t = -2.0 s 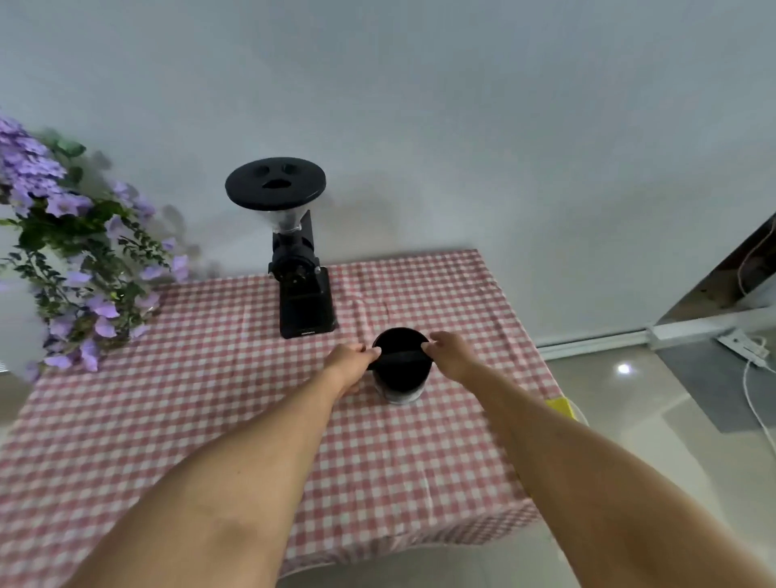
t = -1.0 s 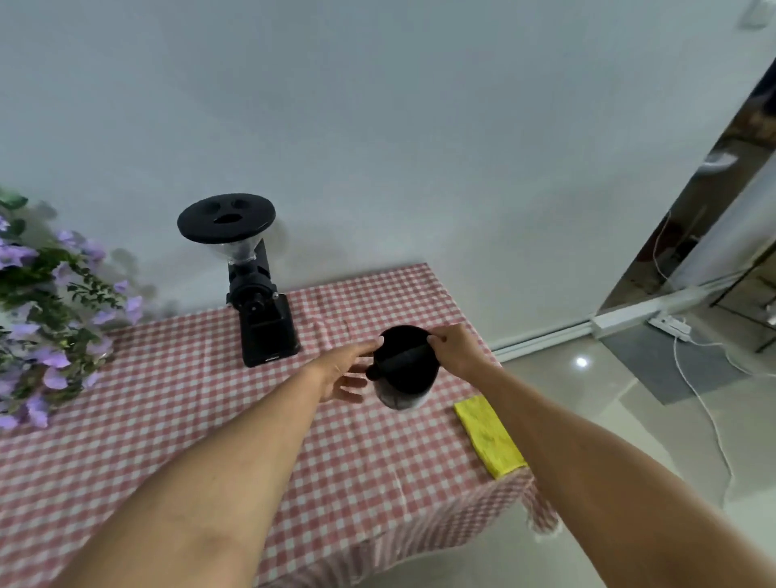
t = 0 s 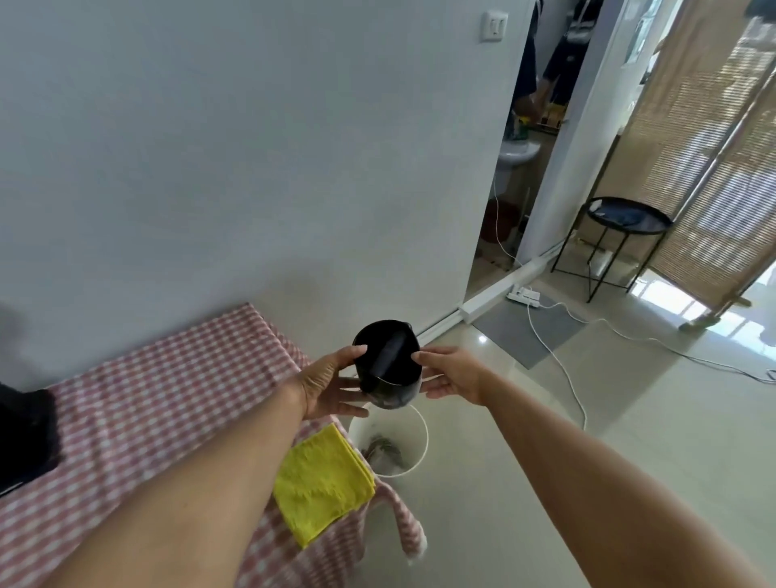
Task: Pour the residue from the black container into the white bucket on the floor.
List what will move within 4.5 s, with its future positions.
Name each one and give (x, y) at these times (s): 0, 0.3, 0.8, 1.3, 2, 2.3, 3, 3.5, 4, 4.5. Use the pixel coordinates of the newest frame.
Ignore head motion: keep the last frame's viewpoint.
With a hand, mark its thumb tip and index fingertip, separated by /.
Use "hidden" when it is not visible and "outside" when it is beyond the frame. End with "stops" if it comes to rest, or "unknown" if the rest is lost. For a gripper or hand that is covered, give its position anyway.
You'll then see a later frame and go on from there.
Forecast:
black container with crossbar: (388, 364) (400, 349) (400, 314) (396, 310) (386, 369) (386, 400) (389, 420) (381, 427) (382, 422) (375, 423)
left hand: (369, 353)/(374, 362) (387, 334)/(386, 344) (388, 305)/(387, 313) (393, 299)/(384, 314) (381, 364)/(377, 380) (380, 396)/(377, 408) (386, 417)/(373, 419) (390, 426)/(366, 421) (398, 433)/(378, 416) (393, 441)/(381, 415)
right hand: (412, 359)/(410, 359) (424, 343)/(420, 341) (420, 310)/(416, 307) (411, 307)/(404, 307) (397, 361)/(392, 362) (394, 393)/(390, 393) (412, 410)/(412, 402) (422, 413)/(410, 403) stops

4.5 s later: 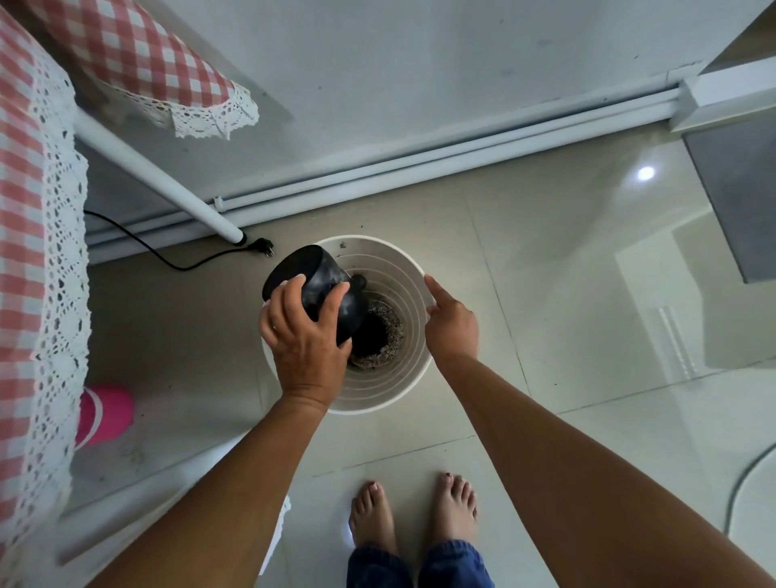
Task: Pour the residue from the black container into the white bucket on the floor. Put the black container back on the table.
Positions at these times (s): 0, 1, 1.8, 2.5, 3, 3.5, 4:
black container with crossbar: (316, 293) (334, 289) hidden hidden hidden hidden hidden
left hand: (348, 341)/(335, 284) (298, 283)/(306, 287) unknown
right hand: (436, 309)/(427, 274) (380, 253)/(393, 251) unknown

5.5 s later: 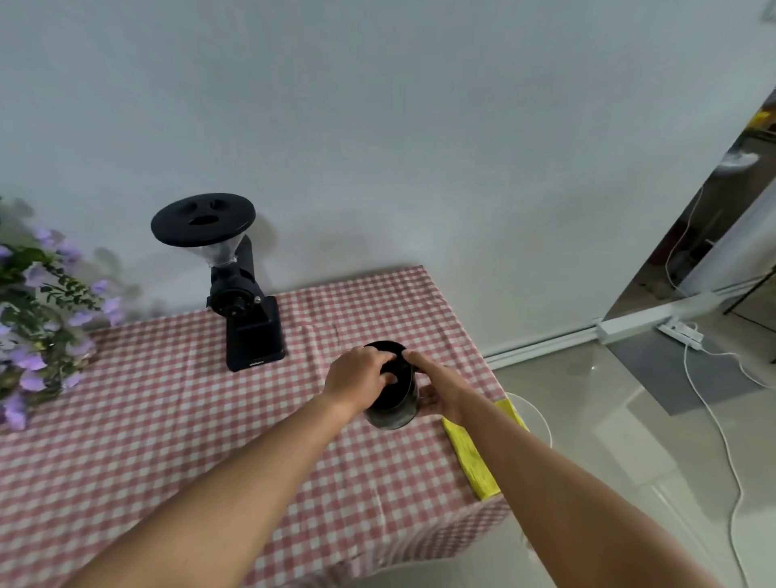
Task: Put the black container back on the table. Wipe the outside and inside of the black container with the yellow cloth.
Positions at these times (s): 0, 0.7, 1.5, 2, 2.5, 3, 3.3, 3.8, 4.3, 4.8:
black container with crossbar: (392, 387) (415, 403) (414, 415) (418, 401) (425, 373) (419, 367) (420, 360) stops
yellow cloth: (480, 452) (480, 452) (481, 454) (486, 436) (459, 367) (449, 361) (451, 352) (450, 365) (457, 361) (446, 356)
left hand: (394, 369)/(397, 349) (415, 385)/(409, 365) (407, 396)/(400, 378) (407, 379)/(400, 368) (415, 357)/(415, 345) (414, 355)/(416, 334) (417, 347)/(419, 327) (435, 313)/(433, 335) (442, 332)/(443, 337) (423, 316)/(429, 333)
right hand: (399, 355)/(401, 371) (471, 420)/(472, 394) (477, 446)/(484, 410) (488, 412)/(496, 418) (446, 360)/(440, 362) (447, 350)/(441, 344) (445, 341)/(439, 333) (462, 327)/(447, 327) (454, 325)/(446, 320) (454, 319)/(440, 320)

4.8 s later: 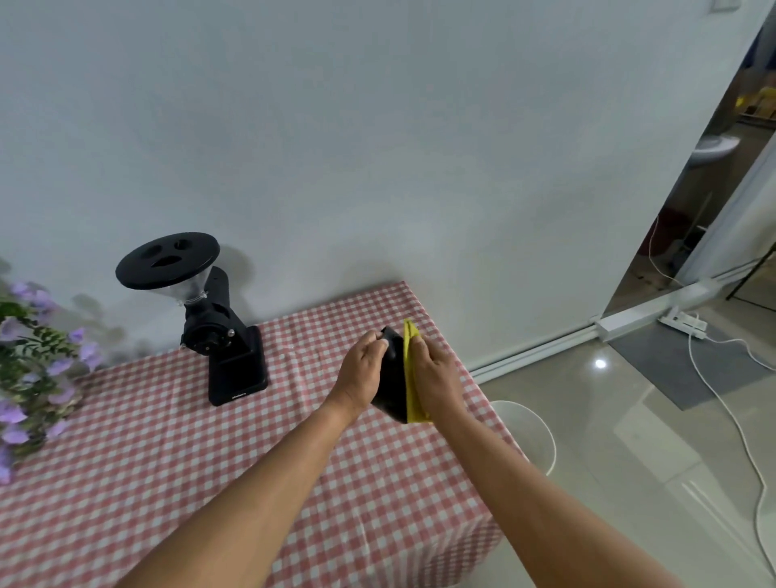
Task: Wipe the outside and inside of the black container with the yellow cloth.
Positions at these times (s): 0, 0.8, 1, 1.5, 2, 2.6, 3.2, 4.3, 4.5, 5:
black container with crossbar: (392, 377) (399, 359) (398, 357) (398, 349) (410, 350) (410, 353) (414, 340) (403, 341) (396, 344) (407, 353)
yellow cloth: (413, 373) (418, 368) (437, 345) (417, 351) (432, 355) (446, 340) (435, 335) (427, 342) (417, 315) (448, 375)
left hand: (384, 336)/(394, 352) (402, 360)/(400, 347) (401, 366)/(403, 350) (393, 356)/(389, 339) (405, 359)/(396, 340) (401, 367)/(406, 344) (393, 354)/(399, 331) (399, 334)/(402, 324) (396, 330)/(398, 327) (394, 339)/(399, 338)
right hand: (417, 336)/(406, 338) (428, 336)/(432, 325) (407, 333)/(408, 315) (420, 317)/(414, 309) (439, 317)/(432, 314) (418, 308)/(410, 291) (434, 296)/(420, 297) (427, 306)/(415, 299) (415, 318)/(411, 299) (426, 315)/(416, 330)

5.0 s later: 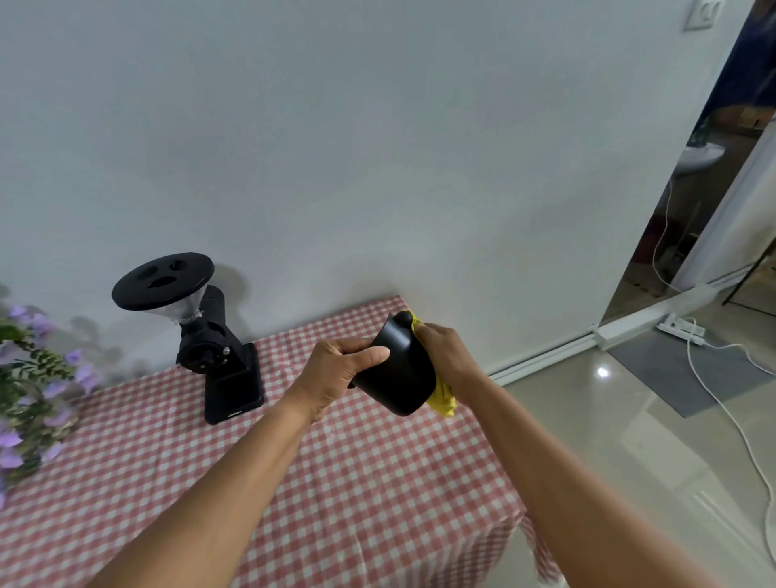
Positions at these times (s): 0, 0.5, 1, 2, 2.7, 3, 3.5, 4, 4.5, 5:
black container with crossbar: (398, 367) (401, 372) (398, 376) (399, 376) (397, 376) (386, 370) (379, 363) (390, 358) (390, 353) (393, 339)
yellow cloth: (439, 388) (439, 389) (443, 391) (415, 338) (413, 332) (412, 341) (404, 352) (422, 371) (415, 321) (417, 307)
left hand: (384, 354)/(389, 352) (387, 361)/(395, 351) (385, 362)/(393, 349) (387, 358)/(393, 360) (385, 355)/(383, 368) (381, 348)/(382, 360) (376, 345)/(379, 346) (382, 344)/(383, 349) (388, 331)/(392, 335) (380, 336)/(377, 306)
right hand: (415, 329)/(406, 344) (417, 334)/(406, 346) (416, 330)/(413, 354) (410, 312)/(395, 312) (415, 310)/(406, 328) (414, 329)/(404, 329) (399, 334)/(389, 318) (417, 317)/(401, 333) (420, 326)/(410, 311) (423, 312)/(417, 294)

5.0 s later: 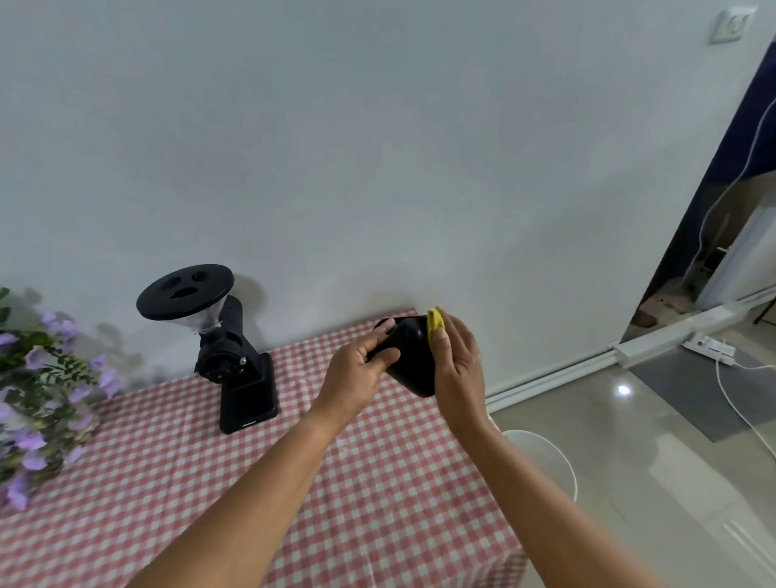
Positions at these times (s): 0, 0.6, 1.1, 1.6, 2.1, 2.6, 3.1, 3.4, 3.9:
black container with crossbar: (410, 355) (414, 348) (423, 347) (418, 335) (414, 327) (417, 333) (418, 340) (435, 353) (424, 345)
yellow cloth: (434, 324) (441, 332) (456, 330) (447, 319) (459, 317) (448, 311) (450, 323) (483, 369) (460, 379)
left hand: (396, 352)/(394, 321) (394, 347)/(406, 316) (405, 340)/(414, 346) (420, 332)/(411, 334) (417, 344)/(403, 325) (411, 356)/(400, 341) (405, 361)/(396, 346) (406, 372)/(401, 355) (393, 341)/(397, 323)
right hand: (440, 329)/(435, 310) (444, 307)/(427, 303) (467, 320)/(455, 307) (454, 323)/(454, 300) (444, 321)/(439, 293) (457, 302)/(438, 294) (457, 305)/(435, 319) (455, 286)/(429, 322) (459, 311)/(443, 319)

